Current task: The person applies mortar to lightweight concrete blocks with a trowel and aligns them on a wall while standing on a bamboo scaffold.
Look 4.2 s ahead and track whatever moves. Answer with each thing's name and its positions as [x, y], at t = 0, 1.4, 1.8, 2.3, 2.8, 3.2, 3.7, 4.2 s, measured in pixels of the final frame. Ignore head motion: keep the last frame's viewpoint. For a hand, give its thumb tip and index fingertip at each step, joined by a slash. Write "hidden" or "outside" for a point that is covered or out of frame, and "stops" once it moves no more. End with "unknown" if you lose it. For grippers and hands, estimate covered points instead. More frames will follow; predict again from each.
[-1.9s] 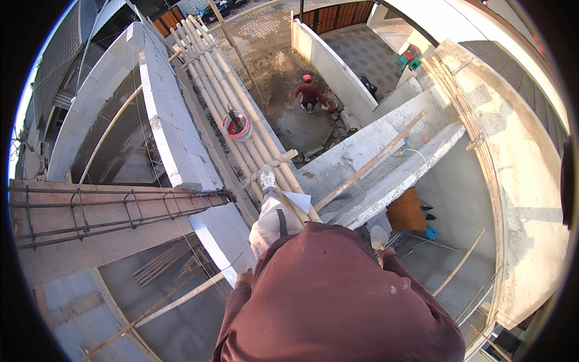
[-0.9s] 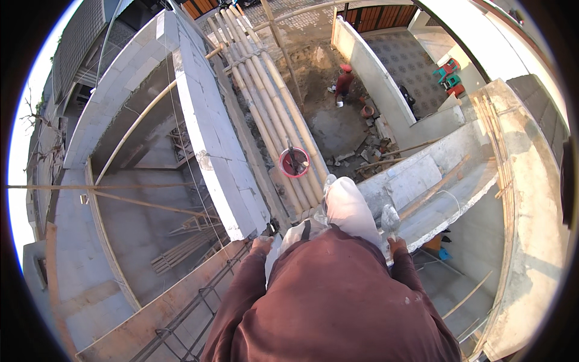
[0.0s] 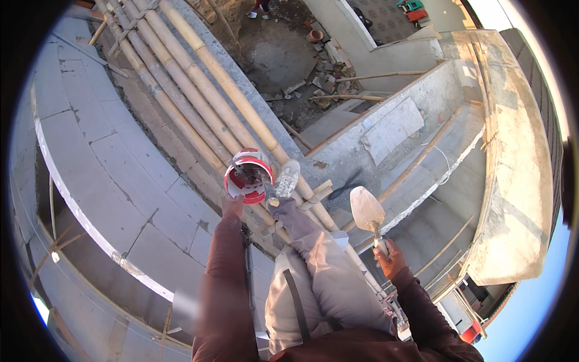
steel trowel with pale wooden handle: [370, 217] hidden [392, 150] outside [354, 19] [350, 43] outside outside
red and white plastic bucket: [250, 177] [120, 170] [99, 155] [88, 116] [69, 100] [65, 71] [78, 36] [97, 18]
hatchet with taped wooden handle: hidden [138, 134] [104, 114] [100, 79] [78, 60] [74, 37] [92, 14] [108, 5]
left hand: [241, 196]/[227, 198] [128, 201]/[135, 197] [113, 185]/[119, 177] [97, 148]/[104, 141] [77, 133]/[84, 131] [71, 96]/[78, 93] [80, 62]/[85, 66] [96, 42]/[99, 45]
right hand: [375, 252]/[378, 249] [379, 244]/[383, 233] [387, 174]/[395, 180] [372, 49]/[380, 61] [349, 115]/[357, 120] [329, 42]/[341, 53] outside outside

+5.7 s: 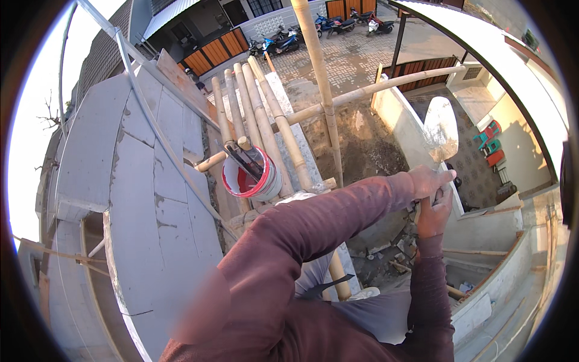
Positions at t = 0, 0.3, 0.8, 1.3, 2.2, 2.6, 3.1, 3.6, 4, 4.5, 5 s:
steel trowel with pale wooden handle: [440, 141] [439, 122] [414, 105] [388, 92] [400, 79] [385, 93] [375, 74] hidden hidden hidden hidden
hatchet with taped wooden handle: [248, 149] [248, 149] [248, 149] [236, 160] [395, 160] [427, 165] [423, 171] [441, 174] [452, 175] [462, 184] [463, 183]
left hand: [449, 174]/[434, 186] [451, 152]/[446, 161] [442, 110]/[447, 120] [418, 102]/[420, 105] [432, 109]/[430, 110] [400, 107]/[405, 112] [380, 101]/[377, 107] [391, 119]/[389, 121] [397, 115]/[391, 118] [409, 129]/[400, 129] [417, 143]/[405, 139]
right hand: [424, 188]/[434, 179] [446, 189]/[445, 185] [271, 158]/[272, 136] [233, 165]/[232, 153] [450, 167]/[450, 163] [480, 204]/[476, 199] [459, 209]/[441, 179] [395, 181]/[399, 177] [441, 187]/[443, 181] [459, 191]/[456, 188] [461, 189]/[459, 189]

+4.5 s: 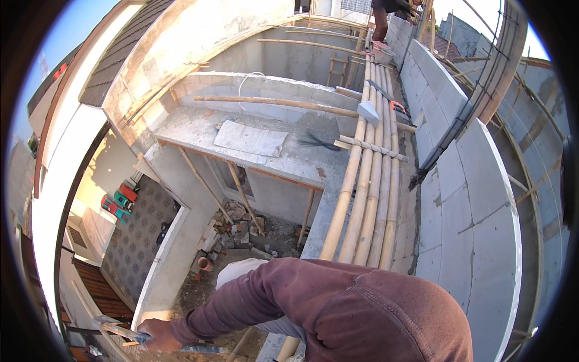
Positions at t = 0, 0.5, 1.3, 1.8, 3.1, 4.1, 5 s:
steel trowel with pale wooden handle: hidden hidden [132, 357] outside outside [143, 361] outside
hatchet with taped wooden handle: [140, 338] [139, 338] [135, 327] [130, 345] [158, 318] [149, 344] [143, 329]
right hand: [146, 348]/[147, 344] [144, 348]/[145, 343] [144, 338]/[138, 329] [142, 342]/[139, 331] [155, 323]/[169, 325] [153, 350]/[161, 342] [146, 336]/[156, 327]

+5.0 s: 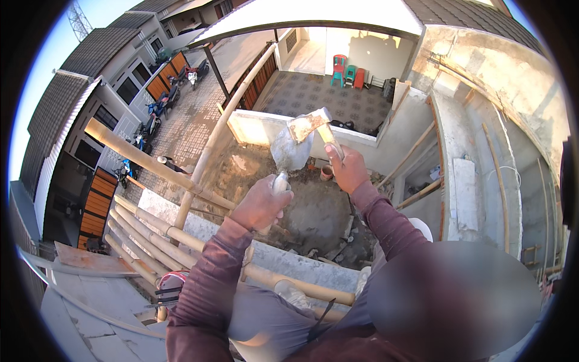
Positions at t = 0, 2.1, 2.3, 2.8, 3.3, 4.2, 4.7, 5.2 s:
steel trowel with pale wooden handle: [289, 157] [269, 135] [279, 132] [265, 132] [279, 149] [292, 170] [295, 161] [303, 162]
hatchet with taped wooden handle: [329, 144] [313, 164] [334, 142] [312, 152] [324, 152] [324, 160] [328, 149] [334, 142]
left hand: [291, 195]/[287, 194] [281, 177]/[279, 175] [284, 177]/[282, 174] [271, 169]/[269, 170] [281, 187]/[273, 181] [259, 195]/[259, 187] [256, 188]/[257, 182] [261, 184]/[261, 181]
right hand: [326, 149]/[331, 157] [320, 168]/[329, 167] [331, 152]/[333, 160] [313, 166]/[320, 174] [321, 162]/[329, 165] [331, 164]/[337, 164] [333, 149]/[339, 169] [335, 146]/[344, 163]

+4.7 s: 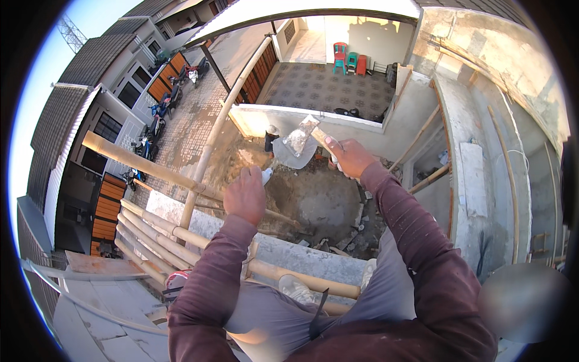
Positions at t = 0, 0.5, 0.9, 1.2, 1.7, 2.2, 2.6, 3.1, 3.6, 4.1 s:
steel trowel with pale wooden handle: [291, 155] [300, 155] [300, 161] [278, 159] [271, 178] [231, 250] [234, 244] [241, 246] [276, 235] [276, 232]
hatchet with taped wooden handle: [325, 140] [331, 133] [320, 140] [325, 140] [299, 189] [301, 265] [318, 251] [353, 287] [330, 237] [304, 222]
left hand: [254, 184]/[254, 179] [258, 180]/[257, 177] [260, 183]/[258, 180] [280, 198]/[274, 197] [269, 215]/[266, 221] [245, 279]/[246, 282] [247, 273]/[249, 276] [255, 269]/[258, 272] [289, 261]/[292, 262] [297, 251]/[297, 251]
right hand: [329, 140]/[338, 161] [331, 137]/[343, 154] [326, 145]/[338, 154] [327, 155]/[334, 150] [306, 200]/[314, 189] [307, 268]/[313, 262] [313, 259]/[326, 262] [341, 283]/[346, 282] [320, 232]/[325, 236] [299, 223]/[304, 224]

